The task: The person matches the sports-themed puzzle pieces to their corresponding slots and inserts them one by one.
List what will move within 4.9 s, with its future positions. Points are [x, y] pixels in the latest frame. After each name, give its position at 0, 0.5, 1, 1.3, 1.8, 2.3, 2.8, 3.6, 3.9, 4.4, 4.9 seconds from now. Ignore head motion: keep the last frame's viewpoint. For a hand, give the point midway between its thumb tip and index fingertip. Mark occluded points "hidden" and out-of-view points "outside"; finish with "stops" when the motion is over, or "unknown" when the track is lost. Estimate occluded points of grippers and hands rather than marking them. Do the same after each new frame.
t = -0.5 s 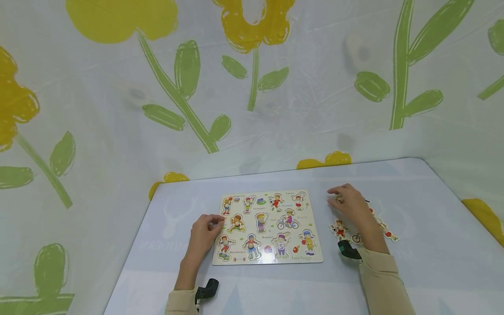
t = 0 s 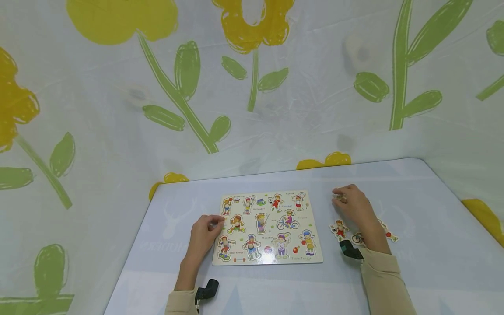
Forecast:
puzzle piece of child with purple cap and bat: [342, 198] [342, 196] [337, 203] [336, 204] [335, 203] [335, 203] [334, 204] [329, 209] [328, 211] [324, 215] [319, 217]
right hand: [332, 197] [341, 197] [339, 200] [334, 203] [334, 209] [334, 209] [333, 209] [327, 209] [326, 210] [322, 212] [316, 215]

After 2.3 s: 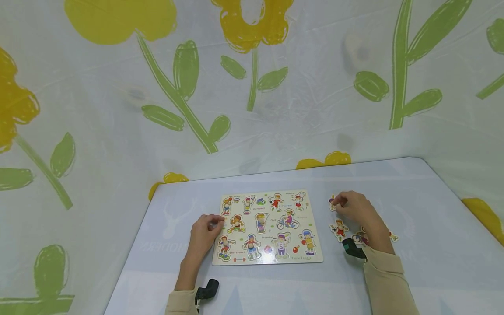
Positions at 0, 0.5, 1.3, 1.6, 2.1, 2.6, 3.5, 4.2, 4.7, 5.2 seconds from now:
puzzle piece of child with purple cap and bat: [335, 203] [334, 203] [329, 208] [328, 211] [324, 215] [319, 217] [309, 224] [304, 229] [299, 233] [295, 236]
right hand: [334, 208] [333, 208] [327, 209] [326, 210] [321, 212] [316, 215] [306, 223] [299, 228] [294, 232] [291, 235]

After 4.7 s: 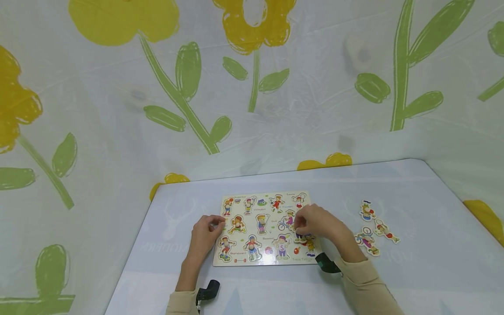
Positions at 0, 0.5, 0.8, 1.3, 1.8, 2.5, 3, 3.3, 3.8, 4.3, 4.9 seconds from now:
puzzle piece of child with purple cap and bat: [300, 234] [296, 237] [293, 239] [284, 245] stops
right hand: [295, 233] [292, 236] [288, 238] [281, 245] [278, 248] [278, 250] [278, 250] [278, 250] [286, 247] [298, 245] [307, 244]

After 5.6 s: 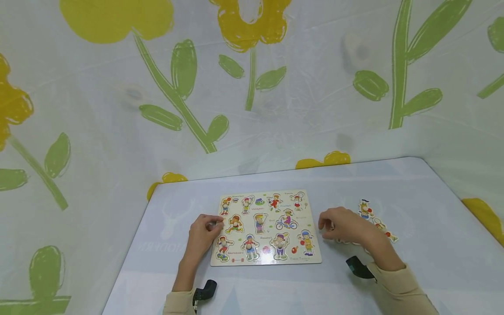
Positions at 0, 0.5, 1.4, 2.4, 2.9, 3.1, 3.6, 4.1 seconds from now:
right hand: [321, 236] [326, 232] [332, 231] [337, 232] stops

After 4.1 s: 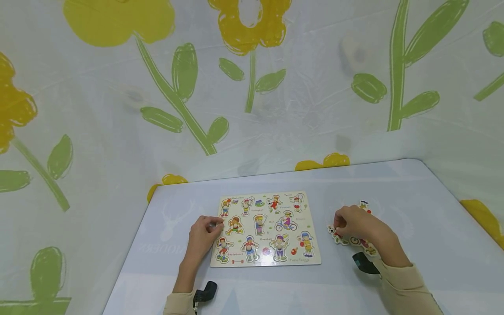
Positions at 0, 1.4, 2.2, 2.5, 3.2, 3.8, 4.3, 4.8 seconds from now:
soccer player puzzle piece: [337, 234] [321, 222] [315, 217] [313, 216] [304, 218] [292, 217] [286, 216] [278, 207]
right hand: [336, 233] [319, 218] [313, 215] [312, 214] [302, 217] [291, 214] [281, 212] [277, 208]

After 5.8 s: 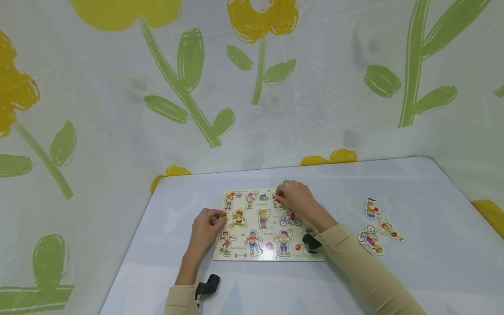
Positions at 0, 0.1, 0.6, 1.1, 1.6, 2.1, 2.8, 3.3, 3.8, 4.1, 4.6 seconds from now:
right hand: [275, 198] [275, 198] [276, 198] [280, 200] [288, 207] [301, 212] [322, 214] [343, 223] [357, 230] [362, 233] [367, 238]

